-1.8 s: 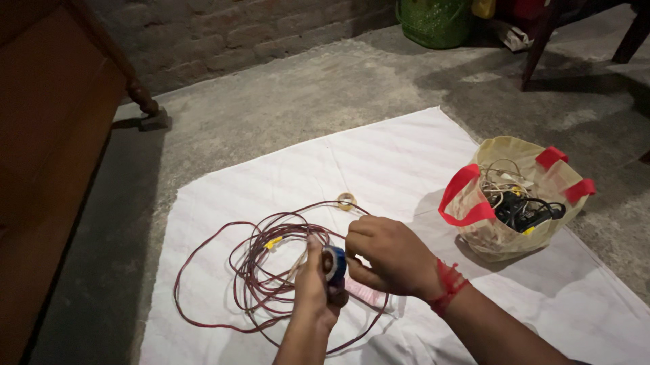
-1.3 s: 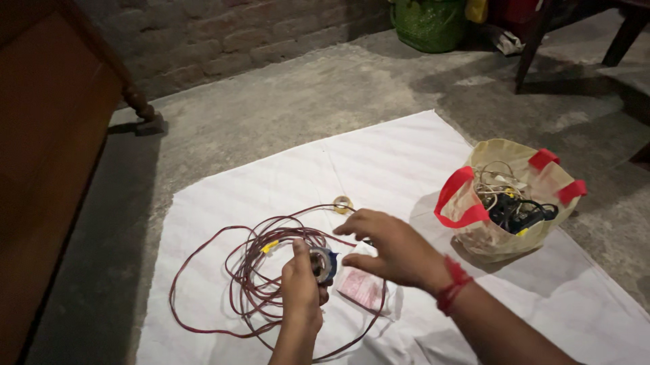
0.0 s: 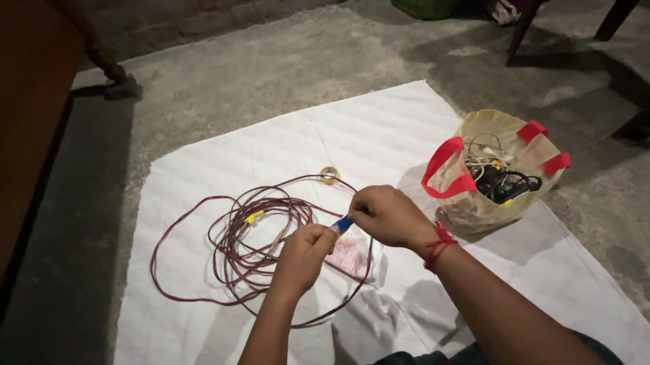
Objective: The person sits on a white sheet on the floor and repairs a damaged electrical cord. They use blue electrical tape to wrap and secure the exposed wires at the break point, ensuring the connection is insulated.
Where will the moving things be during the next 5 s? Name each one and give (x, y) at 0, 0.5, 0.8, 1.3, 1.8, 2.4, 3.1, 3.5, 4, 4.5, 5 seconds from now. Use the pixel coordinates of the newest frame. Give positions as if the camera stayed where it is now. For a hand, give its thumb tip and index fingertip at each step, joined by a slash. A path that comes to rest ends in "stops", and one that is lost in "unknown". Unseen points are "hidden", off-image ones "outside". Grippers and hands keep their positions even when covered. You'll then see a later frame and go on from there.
blue electrical tape roll: (341, 226) (339, 229) (379, 223) (401, 220) (372, 253) (334, 278) (347, 285) (360, 305) (363, 290) (356, 290) (353, 285)
long maroon electrical cord: (252, 243) (252, 243) (252, 243) (261, 244) (248, 244) (231, 249) (234, 247) (208, 251) (213, 248) (215, 247) (224, 248)
left hand: (333, 229)/(328, 250) (336, 232)/(335, 247) (345, 259)/(344, 256) (349, 274)/(349, 265) (325, 258)/(325, 242) (306, 242)/(305, 243) (319, 254)/(319, 266) (331, 281)/(315, 263) (321, 253)/(313, 255) (330, 256)/(333, 247) (328, 257)/(323, 269)
right hand: (352, 217)/(356, 216) (353, 217)/(356, 215) (386, 202)/(389, 198) (415, 194)/(418, 192) (382, 232)/(385, 230) (344, 264)/(347, 257) (352, 270)/(355, 263) (375, 277)/(373, 268) (375, 275)/(374, 263) (368, 279)/(368, 269) (362, 279)/(363, 272)

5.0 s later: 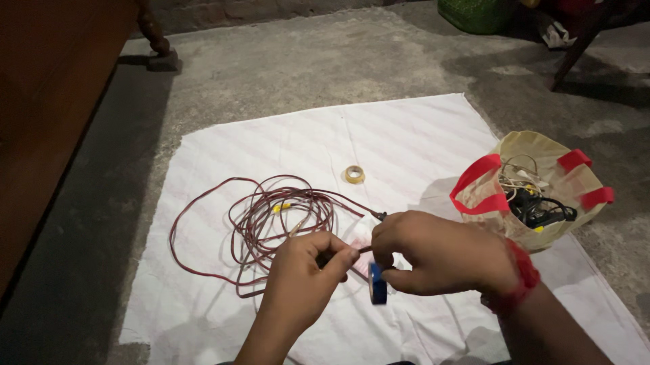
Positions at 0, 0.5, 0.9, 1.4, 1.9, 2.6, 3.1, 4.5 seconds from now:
blue electrical tape roll: (378, 284) (366, 248) (353, 261) (361, 260) (352, 266) (359, 270) (353, 270) (364, 258)
left hand: (356, 252)/(348, 263) (340, 239)/(342, 246) (344, 242)/(348, 241) (350, 245)/(353, 242) (355, 252)/(352, 243) (359, 264)/(347, 258) (356, 257)/(354, 242) (373, 290)/(368, 280)
right hand: (389, 279)/(389, 272) (381, 251)/(377, 245) (365, 253)/(360, 244) (357, 251)/(364, 243) (354, 245)/(362, 239) (370, 254)/(357, 247) (366, 235)/(360, 225) (357, 248)/(348, 241)

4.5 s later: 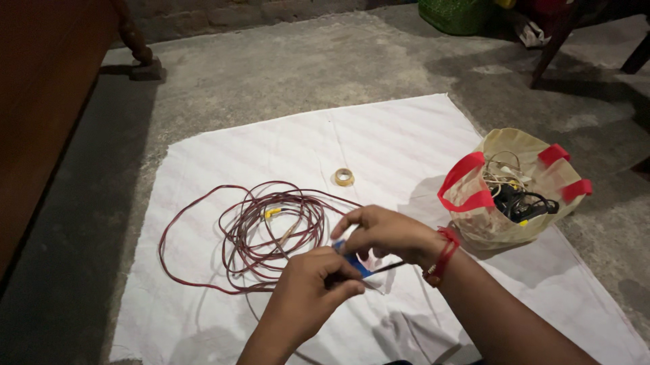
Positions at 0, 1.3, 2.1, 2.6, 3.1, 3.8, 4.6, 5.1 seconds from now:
blue electrical tape roll: (351, 260) (352, 249) (335, 251) (330, 252) (308, 238) (328, 253) (345, 271) (340, 269)
left hand: (360, 290)/(356, 280) (320, 240)/(329, 235) (319, 240)/(311, 238) (318, 237)/(330, 251) (330, 246)/(309, 228) (323, 242)/(323, 229) (326, 249)/(333, 253) (324, 250)/(326, 253)
right hand: (344, 250)/(335, 243) (370, 259)/(340, 227) (334, 240)/(332, 235) (336, 238)/(333, 240) (337, 240)/(334, 243) (336, 233)/(334, 239) (342, 267)/(340, 262) (341, 249)/(342, 264)

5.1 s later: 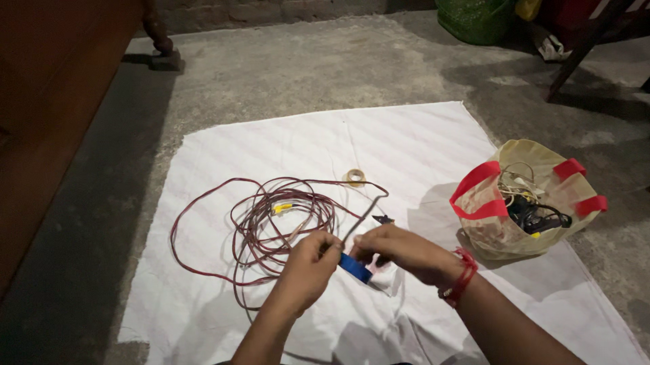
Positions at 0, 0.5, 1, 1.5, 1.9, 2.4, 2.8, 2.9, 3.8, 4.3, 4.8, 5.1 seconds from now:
blue electrical tape roll: (354, 268) (356, 291) (346, 276) (337, 262) hidden hidden hidden hidden (348, 292) stops
left hand: (339, 248)/(341, 252) (353, 242)/(340, 269) (349, 237)/(340, 257) (344, 233)/(333, 252) (343, 229)/(334, 255) (347, 238)/(335, 262) (344, 241)/(333, 258) (345, 242)/(335, 257) (330, 235)/(330, 258) (326, 267)/(346, 253) (346, 264)/(342, 255) (346, 256)/(342, 256)
right hand: (357, 248)/(356, 263) (338, 283)/(353, 290) (342, 274)/(343, 280) (342, 275)/(342, 275) (340, 269)/(342, 273) (338, 274)/(339, 282) (339, 277)/(339, 285) (341, 278)/(342, 287) (358, 294)/(356, 291) (364, 283)/(363, 277) (356, 258)/(353, 251) (359, 255)/(357, 253)

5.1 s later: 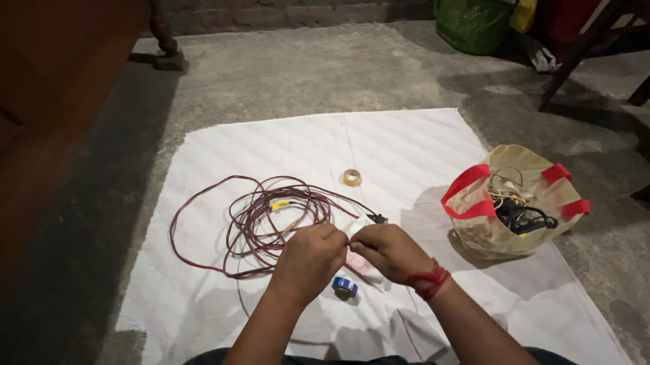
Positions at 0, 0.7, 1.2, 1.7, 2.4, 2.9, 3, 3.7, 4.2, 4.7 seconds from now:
long maroon electrical cord: (268, 223) (270, 222) (267, 223) (265, 221) (254, 214) (256, 213) (259, 213) (259, 215) (261, 214) (263, 210)
white rag with pink stains: (362, 264) (362, 264) (362, 264) (354, 241) (395, 228) (318, 204) (339, 225) (342, 199) (372, 215) hidden
left hand: (343, 248)/(339, 248) (342, 244)/(341, 240) (340, 246)/(337, 231) (323, 225)/(324, 225) (327, 221)/(323, 216) (338, 235)/(333, 227) (339, 234)/(332, 228) (335, 231)/(332, 230) (338, 236)/(337, 237) (319, 219)/(328, 217)
right hand: (356, 248)/(354, 246) (374, 238)/(373, 232) (398, 220)/(392, 213) (354, 270)/(354, 262) (419, 230)/(419, 217) (346, 241)/(338, 217) (344, 246)/(339, 222) (368, 226)/(360, 206) (404, 221)/(385, 211) (424, 231)/(439, 221)

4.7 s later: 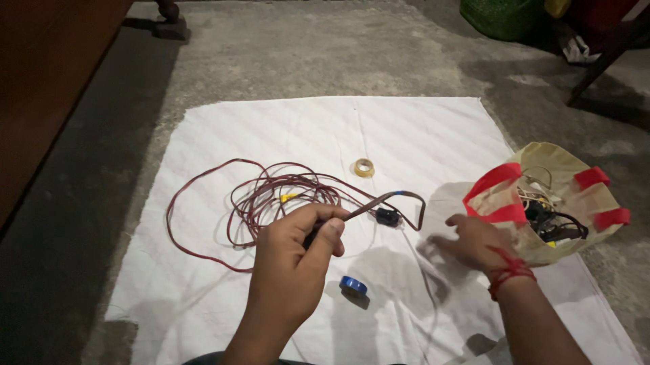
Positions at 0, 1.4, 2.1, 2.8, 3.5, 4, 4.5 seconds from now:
blue electrical tape roll: (353, 288) (353, 288) (353, 288) (353, 288) (355, 227) stops
left hand: (338, 221)/(347, 219) (361, 237)/(365, 235) (359, 237)/(373, 247) (333, 217)/(336, 221) (344, 233)/(341, 202) (358, 245)/(345, 200) (370, 265)/(350, 196)
right hand: (439, 232)/(454, 221) (390, 221)/(377, 210) (410, 213)/(398, 216) (375, 249)/(370, 253) (359, 254)/(353, 235) (367, 253)/(360, 222) (372, 248)/(374, 219)

